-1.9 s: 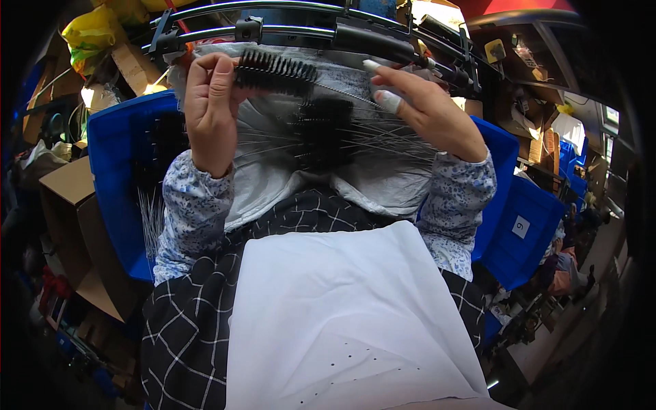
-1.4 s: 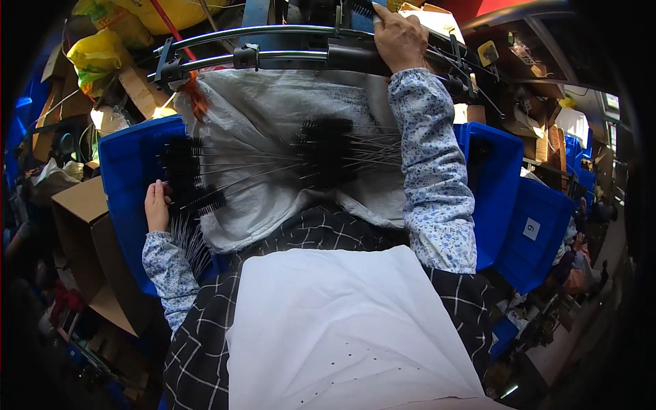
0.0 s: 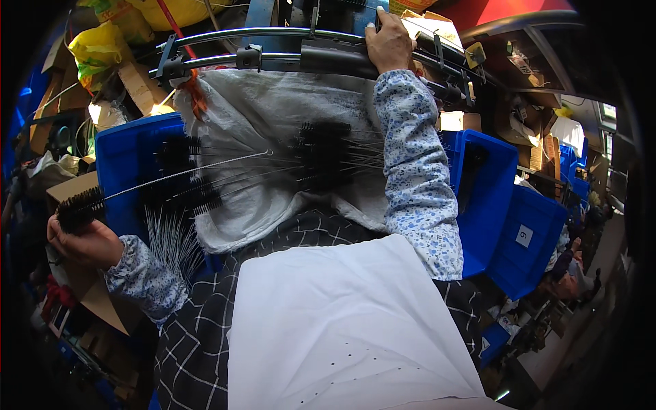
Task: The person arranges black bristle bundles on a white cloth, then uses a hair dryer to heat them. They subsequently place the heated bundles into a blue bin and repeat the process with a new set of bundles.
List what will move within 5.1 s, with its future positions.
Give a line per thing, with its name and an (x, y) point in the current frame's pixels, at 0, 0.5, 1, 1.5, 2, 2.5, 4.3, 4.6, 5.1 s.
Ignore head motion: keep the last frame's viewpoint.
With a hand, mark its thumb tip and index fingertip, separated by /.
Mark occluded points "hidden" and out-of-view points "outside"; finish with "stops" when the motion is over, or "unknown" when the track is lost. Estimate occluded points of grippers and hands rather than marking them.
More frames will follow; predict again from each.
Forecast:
black bristle brush with wire stem: (351, 3) (370, 8) (387, 13) hidden hidden hidden hidden hidden hidden
black bristle brush with wire stem: (84, 206) (108, 178) (120, 159) (261, 105) (371, 15) (365, 10) (367, 8) (392, 12) hidden
black bristle brush with wire stem: hidden hidden hidden hidden hidden hidden (95, 187) (122, 140) (277, 110)
sliding machine carriage with black grip: (338, 55) (300, 58) (372, 61) (368, 63) (368, 63) (368, 63) (358, 60) (381, 65) (369, 63)
left hand: (69, 210)/(50, 216) (88, 181)/(73, 178) (86, 171)/(84, 158) (206, 104)/(215, 93) (167, 185)/(165, 185) (164, 189)/(166, 193) (86, 182)/(70, 186) (92, 144)/(92, 135) (233, 101)/(243, 95)
right hand: (369, 23)/(380, 8) (339, 16)/(350, 1) (408, 19)/(413, 14) (401, 110)/(391, 91) (382, 24)/(388, 14) (379, 18)/(376, 7) (384, 28)/(393, 12) (423, 24)/(426, 20) (310, 120)/(304, 106)

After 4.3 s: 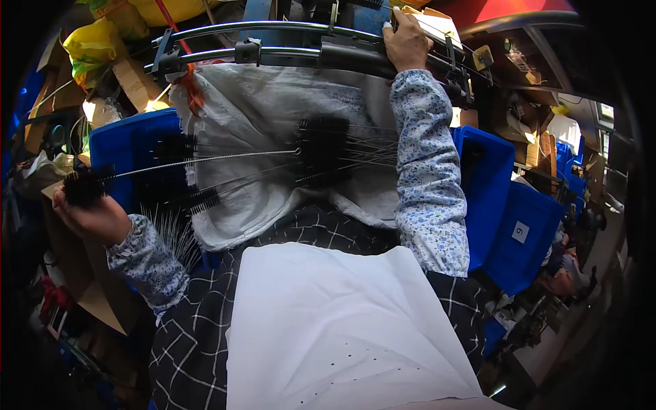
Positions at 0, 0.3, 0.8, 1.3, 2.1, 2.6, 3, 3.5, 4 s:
black bristle brush with wire stem: (369, 3) (394, 8) hidden hidden hidden hidden hidden hidden hidden
black bristle brush with wire stem: (90, 184) (119, 132) (279, 104) (371, 8) (372, 5) (359, 2) (363, 3) (368, 3) (399, 17)
black bristle brush with wire stem: hidden hidden hidden hidden (164, 149) (102, 171) (108, 184) (110, 172) (52, 193)
sliding machine carriage with black grip: (359, 55) (381, 61) (371, 59) (371, 59) (371, 59) (348, 54) (310, 51) (362, 58) (372, 62)
left hand: (81, 179)/(65, 184) (87, 140)/(87, 131) (233, 95)/(243, 89) (152, 152)/(153, 157) (124, 143)/(131, 141) (74, 175)/(80, 170) (68, 197)/(73, 179) (65, 179)/(69, 165) (31, 202)/(31, 193)
right hand: (386, 24)/(396, 9) (425, 21)/(428, 17) (311, 115)/(305, 101) (385, 17)/(389, 7) (394, 19)/(398, 3) (380, 21)/(391, 7) (350, 11)/outside (388, 22)/(397, 8) (437, 45)/(431, 38)

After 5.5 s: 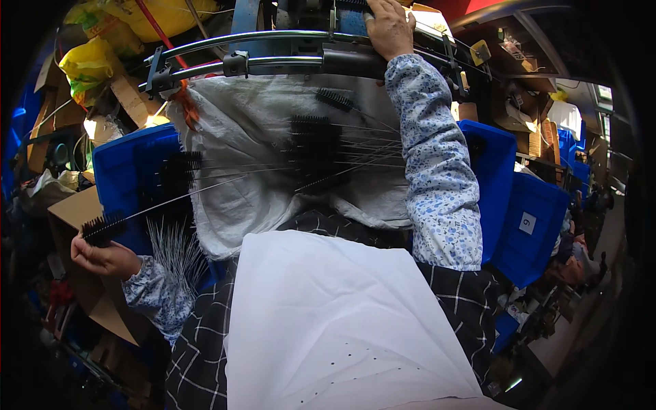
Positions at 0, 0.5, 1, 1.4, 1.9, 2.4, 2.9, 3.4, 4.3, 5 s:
black bristle brush with wire stem: (354, 4) (342, 1) (346, 2) (349, 2) (376, 20) (333, 100) stops
black bristle brush with wire stem: (105, 228) (86, 236) (95, 224) (103, 204) (183, 121) (352, 14) (351, 9) (351, 4) hidden (353, 1)
black bristle brush with wire stem: hidden hidden hidden hidden hidden hidden (182, 189) (132, 198) (83, 237) (93, 209)
sliding machine carriage with black grip: (357, 59) (338, 58) (293, 59) (342, 58) (355, 61) (355, 61) (355, 61) (355, 61) (316, 56) (356, 58)
left hand: (79, 245)/(79, 235) (73, 224)/(58, 243) (80, 217)/(64, 224) (90, 206)/(77, 205) (132, 123)/(142, 110) (151, 157)/(154, 154) (162, 189)/(168, 191) (95, 215)/(100, 206) (60, 254)/(59, 243) (71, 218)/(72, 206)
right hand: (375, 12)/outside (366, 22)/(376, 6) (331, 14)/outside (369, 22)/(379, 7) (424, 46)/(421, 39) (360, 30)/(361, 20) (368, 17)/(366, 7) (370, 11)/outside (349, 17)/(360, 1) (384, 19)/(388, 10)

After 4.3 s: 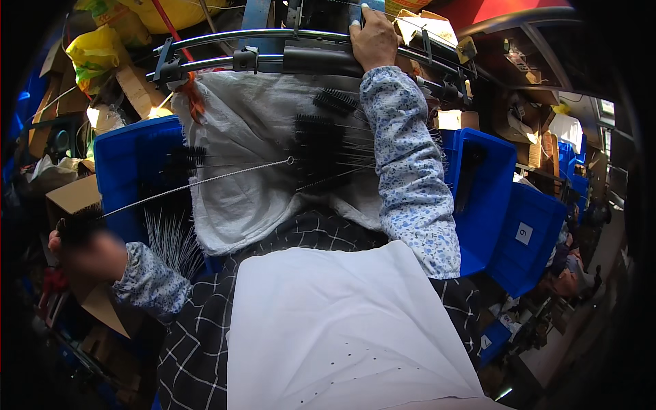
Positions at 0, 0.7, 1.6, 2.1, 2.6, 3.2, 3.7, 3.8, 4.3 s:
black bristle brush with wire stem: (82, 224) (94, 197) (349, 24) (355, 10) (356, 10) (361, 8) stops
black bristle brush with wire stem: hidden hidden hidden (186, 171) (119, 191) (99, 193) (87, 206) (89, 201) (90, 188)
sliding machine carriage with black grip: (322, 57) (360, 61) (355, 62) (355, 62) (355, 62) (356, 62) (316, 60) (302, 60) (359, 61)
left hand: (58, 240)/(58, 229) (72, 204)/(73, 192) (161, 137)/(164, 131) (164, 170)/(169, 172) (89, 206)/(92, 196) (72, 214)/(72, 202) (64, 229)/(64, 214) (64, 223)/(65, 208) (69, 206)/(68, 198)
right hand: (355, 21)/(367, 5) (390, 24)/(395, 15) (357, 38)/(358, 28) (367, 19)/(366, 9) (366, 20)/(366, 9) (382, 31)/(394, 15) (350, 19)/(362, 6) (339, 17)/(352, 3) (385, 28)/(394, 13)

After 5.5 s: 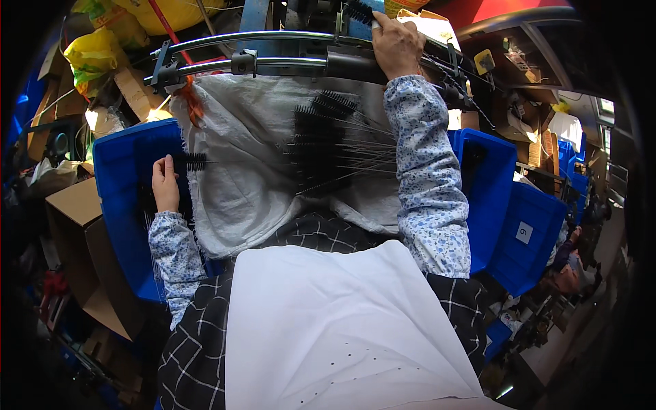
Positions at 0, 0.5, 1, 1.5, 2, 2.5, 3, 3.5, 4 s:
black bristle brush with wire stem: (360, 12) (356, 8) (357, 6) (356, 5) (355, 5) (387, 14) hidden hidden hidden
black bristle brush with wire stem: (190, 162) (164, 163) (91, 196) (91, 198) (93, 190) (162, 131) (349, 26) (359, 12) (357, 7)
sliding machine carriage with black grip: (358, 64) (358, 64) (353, 63) (311, 62) (346, 63) (362, 66) stops
left hand: (166, 155)/(170, 158) (132, 165)/(138, 162) (81, 206)/(67, 206) (77, 209)/(64, 209) (74, 205)/(69, 200) (121, 140)/(125, 127) (227, 117)/(236, 113) (232, 152)/(231, 150) (233, 151)/(231, 149)
right hand: (374, 23)/(375, 13) (380, 18)/(372, 3) (383, 30)/(394, 13) (349, 20)/(358, 5) (375, 27)/(384, 10) (432, 36)/(427, 29) (361, 44)/(362, 33) (376, 22)/(375, 12) (377, 15)/(368, 6)

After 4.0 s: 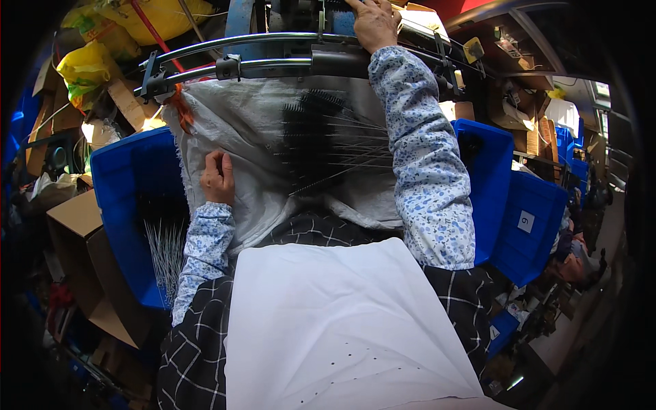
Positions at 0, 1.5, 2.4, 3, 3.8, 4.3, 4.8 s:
sliding machine carriage with black grip: (344, 61) (321, 58) (360, 67) stops
bundle of black wire-stem brushes: (314, 141) (314, 141) (350, 152) (358, 159) (399, 208) (447, 197) (478, 187)
left hand: (225, 156)/(223, 154) (225, 156)/(222, 155) (349, 151)/(345, 118) (358, 188)/(369, 144) (385, 210)/(398, 194) (444, 253)/(467, 244) (399, 211)/(410, 209)
right hand: (357, 10)/(349, 2) (352, 20)/(360, 5) (376, 177)/(375, 168) (395, 159)/(382, 147) (423, 219)/(429, 208) (430, 244)/(438, 240) (459, 210)/(457, 211)

